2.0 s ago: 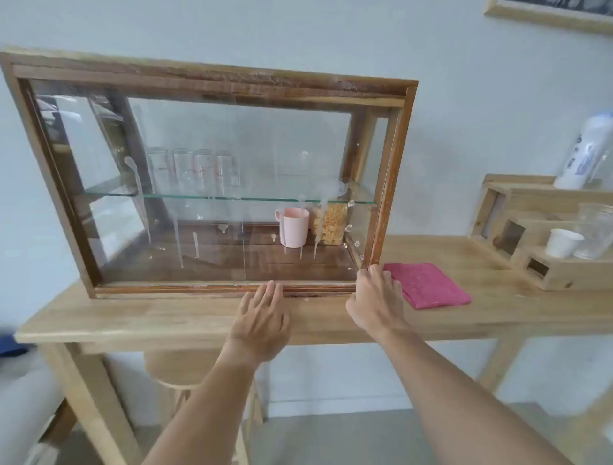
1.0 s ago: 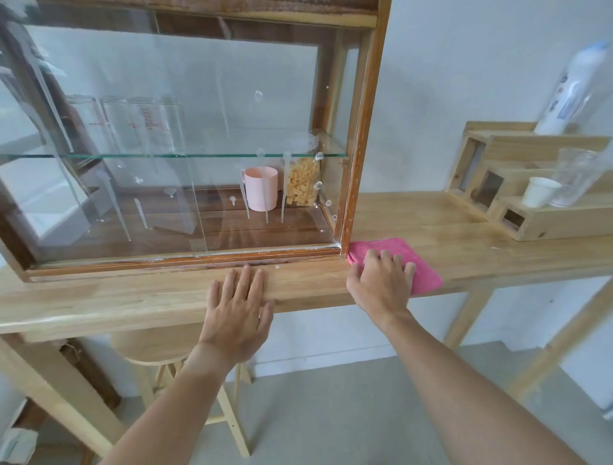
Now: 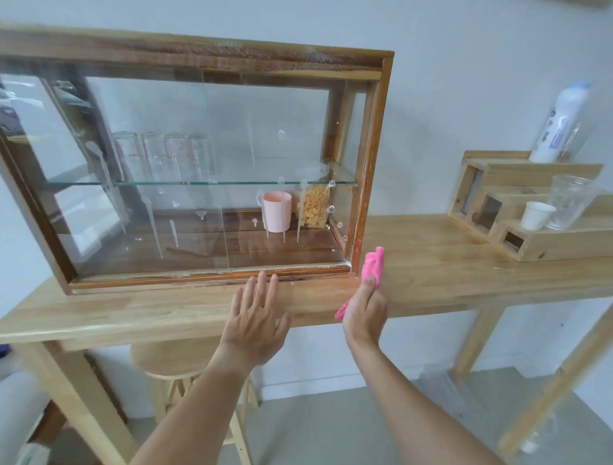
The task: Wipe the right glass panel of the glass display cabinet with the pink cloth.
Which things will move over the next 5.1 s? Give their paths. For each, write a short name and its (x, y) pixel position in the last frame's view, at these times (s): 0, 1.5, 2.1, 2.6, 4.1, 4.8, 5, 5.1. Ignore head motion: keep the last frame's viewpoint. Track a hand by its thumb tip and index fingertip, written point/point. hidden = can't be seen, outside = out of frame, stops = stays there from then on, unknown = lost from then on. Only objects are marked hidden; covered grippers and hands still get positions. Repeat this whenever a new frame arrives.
pink cloth: (368, 277) (261, 116) (278, 117) (319, 149) (314, 147) (305, 197) (281, 166) (259, 182)
left hand: (288, 311)/(272, 273) (214, 127)/(191, 78) stops
right hand: (374, 277)/(374, 254) (238, 151)/(237, 106) (250, 147)/(257, 101) (289, 171)/(317, 128) (280, 162)/(306, 120) (278, 208)/(302, 171) (252, 186)/(268, 146) (235, 210)/(237, 169)

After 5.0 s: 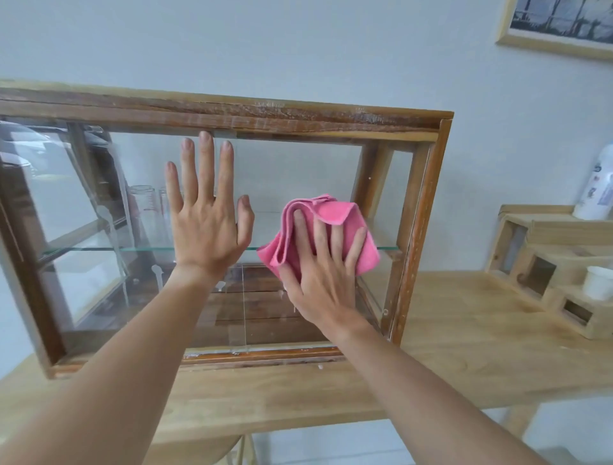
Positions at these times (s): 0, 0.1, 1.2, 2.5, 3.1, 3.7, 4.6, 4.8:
pink cloth: (320, 237) (292, 255) (286, 322) (355, 318) (360, 322) (362, 312) (304, 262) (287, 297)
left hand: (241, 193)/(221, 141) (241, 193)/(221, 142) (241, 193)/(221, 143) (240, 193)/(216, 144) (239, 193)/(215, 144) (239, 192)/(216, 144) (226, 191)/(219, 144) (216, 192)/(216, 148)
right hand: (280, 254)/(301, 209) (259, 280)/(265, 234) (277, 346)/(264, 306) (333, 297)/(376, 305) (356, 292)/(386, 300) (346, 289)/(384, 285) (269, 283)/(272, 243) (264, 325)/(254, 284)

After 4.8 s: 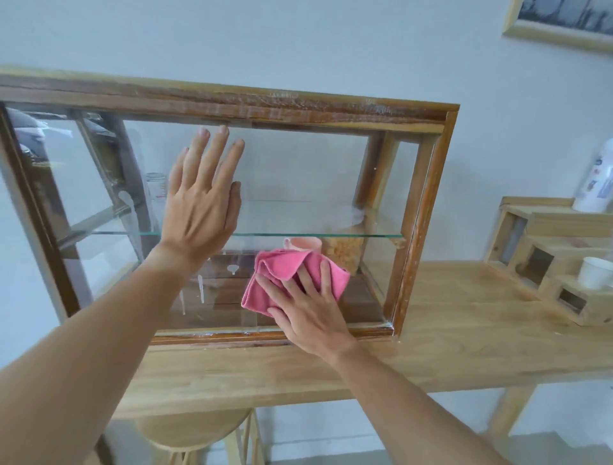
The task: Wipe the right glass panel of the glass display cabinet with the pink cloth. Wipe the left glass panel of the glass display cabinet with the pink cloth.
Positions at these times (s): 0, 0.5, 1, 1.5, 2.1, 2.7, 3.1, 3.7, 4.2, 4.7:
pink cloth: (295, 281) (281, 186) (261, 243) (244, 277) (208, 268) (156, 221) (135, 158) (160, 183) (155, 226) (84, 184)
left hand: (232, 179)/(232, 137) (125, 194)/(86, 147) (126, 202)/(91, 154) (118, 201)/(93, 153) (89, 212)/(49, 171) (75, 211)/(48, 166) (78, 218)/(48, 174) (35, 237)/(38, 173) (39, 232)/(3, 180) (7, 220)/(3, 175)
right hand: (274, 306)/(264, 268) (242, 217)/(255, 166) (243, 271)/(226, 228) (240, 310)/(211, 277) (199, 300)/(169, 262) (138, 258)/(101, 209) (113, 199)/(85, 139) (142, 229)/(113, 170) (151, 262)/(109, 214) (60, 230)/(28, 167)

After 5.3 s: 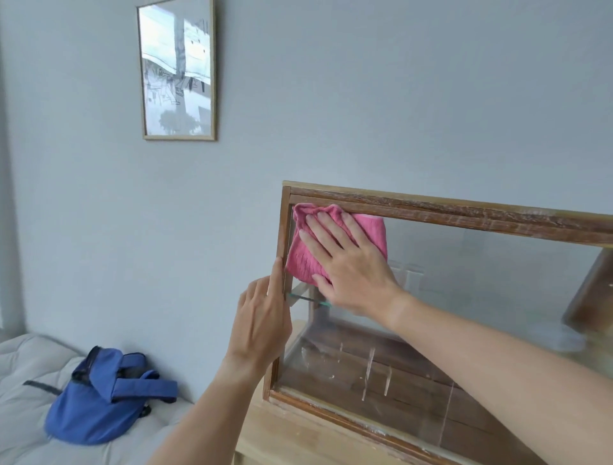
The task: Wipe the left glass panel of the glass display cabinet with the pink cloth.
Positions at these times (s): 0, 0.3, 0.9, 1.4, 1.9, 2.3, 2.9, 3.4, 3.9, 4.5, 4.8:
pink cloth: (335, 244) (390, 256) (325, 300) (381, 256) (332, 301) (321, 338) (382, 288) (372, 396) (379, 352) (477, 297) (432, 419)
left hand: (281, 297)/(275, 260) (281, 296)/(274, 257) (284, 299)/(273, 260) (284, 325)/(273, 285) (279, 320)/(276, 283) (282, 328)/(273, 294) (322, 388)/(296, 350) (310, 393)/(282, 356) (306, 398)/(278, 359) (368, 430)/(337, 374) (361, 427)/(337, 374)
right hand: (318, 269)/(309, 223) (362, 280)/(363, 230) (306, 327)/(294, 284) (354, 286)/(352, 235) (315, 328)/(308, 278) (307, 366)/(289, 325) (354, 320)/(348, 274) (377, 424)/(349, 388) (367, 388)/(348, 341) (442, 337)/(437, 283) (435, 443)/(403, 409)

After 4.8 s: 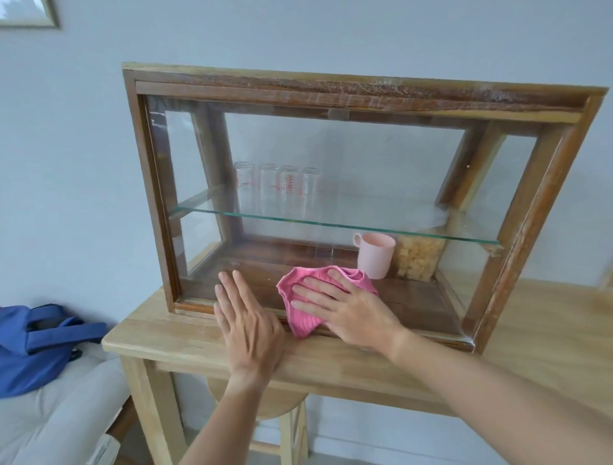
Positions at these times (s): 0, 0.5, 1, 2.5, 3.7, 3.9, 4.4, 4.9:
pink cloth: (322, 297) (356, 172) (346, 298) (358, 299) (478, 175) (415, 204) (446, 284) (283, 213)
left hand: (260, 316)/(232, 276) (265, 309)/(236, 276) (273, 300)/(239, 272) (277, 299)/(239, 272) (278, 301)/(240, 273) (279, 300)/(239, 273) (278, 300)/(239, 273) (263, 298)/(221, 287)
right hand: (325, 315)/(296, 294) (329, 216)/(320, 165) (345, 319)/(317, 291) (355, 323)/(330, 291) (437, 189)/(476, 140) (382, 238)/(392, 187) (414, 298)/(434, 253) (267, 245)/(253, 199)

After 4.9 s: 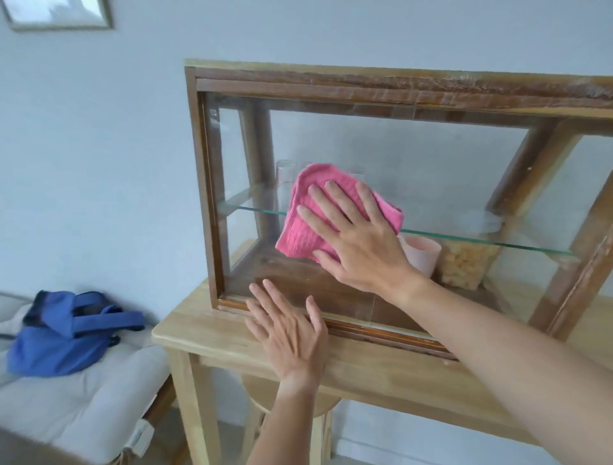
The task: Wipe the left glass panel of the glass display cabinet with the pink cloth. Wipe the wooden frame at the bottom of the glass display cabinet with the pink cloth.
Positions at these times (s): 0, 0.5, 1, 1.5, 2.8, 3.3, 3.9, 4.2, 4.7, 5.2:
pink cloth: (334, 214) (269, 171) (436, 262) (517, 337) (527, 377) (407, 351) (307, 327) (285, 318) (249, 309) (254, 325)
left hand: (307, 300)/(264, 286) (300, 306)/(265, 290) (302, 307)/(261, 290) (302, 308)/(262, 289) (266, 323)/(250, 292) (254, 331)/(238, 301) (251, 337)/(225, 294) (242, 330)/(227, 295) (212, 328)/(205, 298) (212, 340)/(221, 321)
right hand: (316, 246)/(304, 199) (251, 203)/(235, 156) (421, 292)/(403, 250) (511, 368)/(485, 324) (493, 384)/(496, 358) (378, 366)/(380, 335) (279, 341)/(282, 311) (260, 330)/(259, 307) (218, 322)/(225, 302) (222, 346)/(222, 335)

